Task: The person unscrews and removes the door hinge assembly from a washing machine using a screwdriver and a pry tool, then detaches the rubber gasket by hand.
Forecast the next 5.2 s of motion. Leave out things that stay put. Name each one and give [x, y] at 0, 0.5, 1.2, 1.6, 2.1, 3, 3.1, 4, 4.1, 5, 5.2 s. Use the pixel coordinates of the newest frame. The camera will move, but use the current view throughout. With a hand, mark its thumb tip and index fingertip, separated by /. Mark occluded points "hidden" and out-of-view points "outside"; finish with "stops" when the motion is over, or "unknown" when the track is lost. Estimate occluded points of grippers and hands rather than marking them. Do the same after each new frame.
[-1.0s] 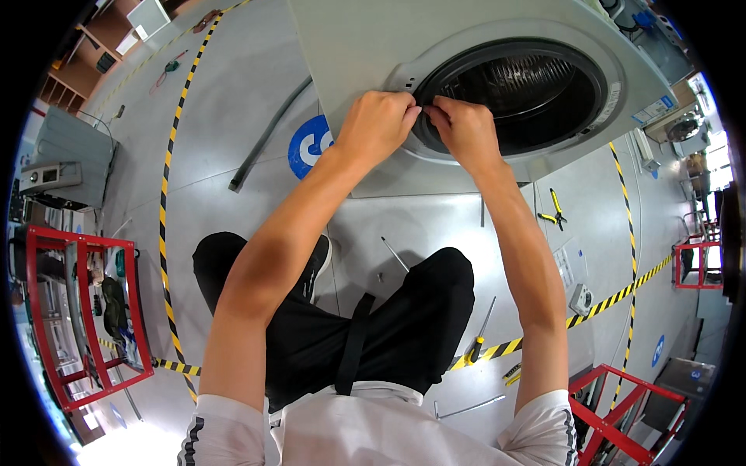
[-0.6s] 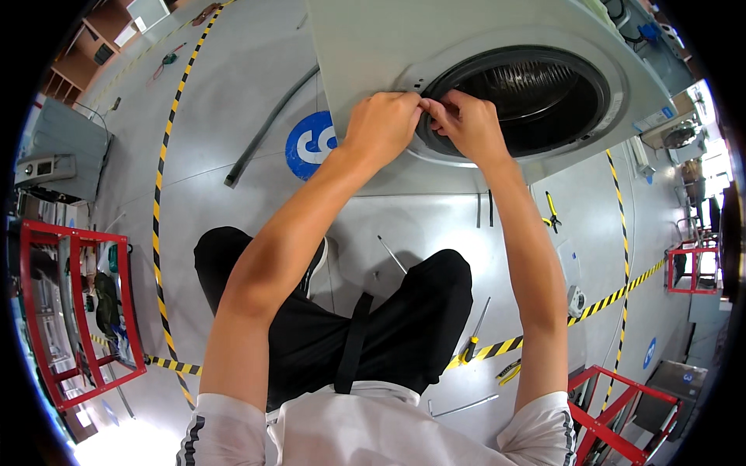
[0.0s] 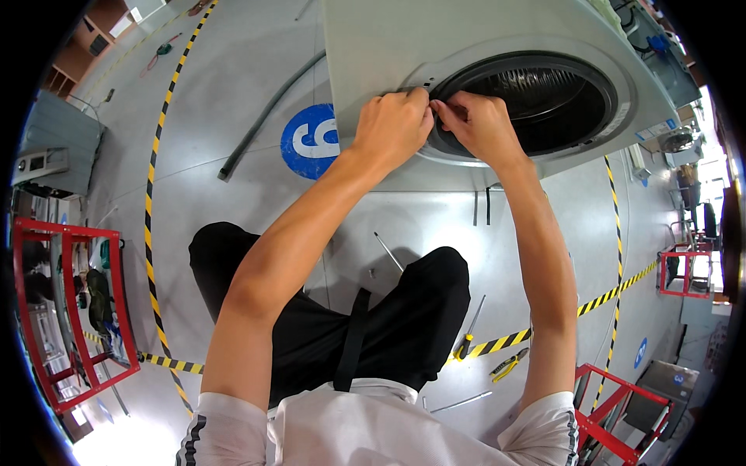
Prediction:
left hand: [423, 110]/[417, 109] [427, 124]/[419, 112] [426, 111]/[415, 116] [423, 122]/[414, 121] [421, 125]/[417, 119] [421, 118]/[414, 120] [418, 120]/[414, 121] [416, 146]/[413, 143] [420, 141]/[417, 137] [419, 136]/[417, 132] [417, 136]/[416, 130]
right hand: [440, 108]/[453, 114] [435, 105]/[451, 124] [431, 102]/[445, 119] [435, 124]/[443, 126] [434, 124]/[447, 130] [431, 130]/[438, 130] [429, 130]/[437, 132] [437, 139]/[445, 134] [435, 137]/[444, 132] [435, 139]/[442, 136] [434, 141]/[442, 139]

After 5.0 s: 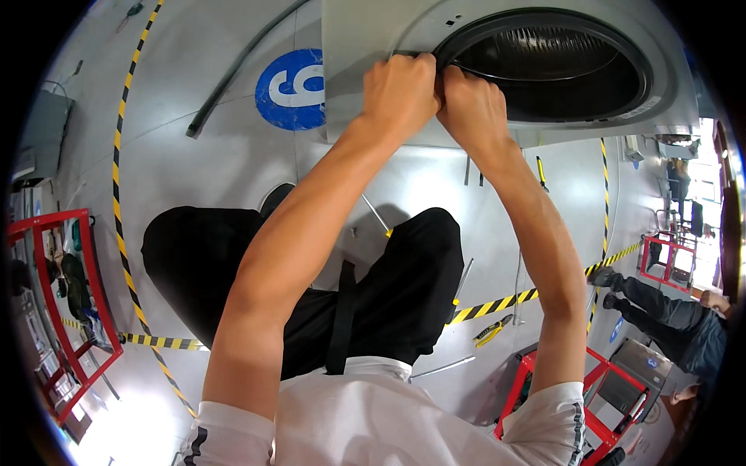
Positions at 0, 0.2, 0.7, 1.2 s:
left hand: [423, 85]/[421, 80] [421, 85]/[420, 78] [421, 78]/[411, 78] [415, 98]/[407, 100]
right hand: [441, 90]/[450, 88] [439, 93]/[449, 91] [427, 85]/[438, 90] [452, 95]/[458, 90]

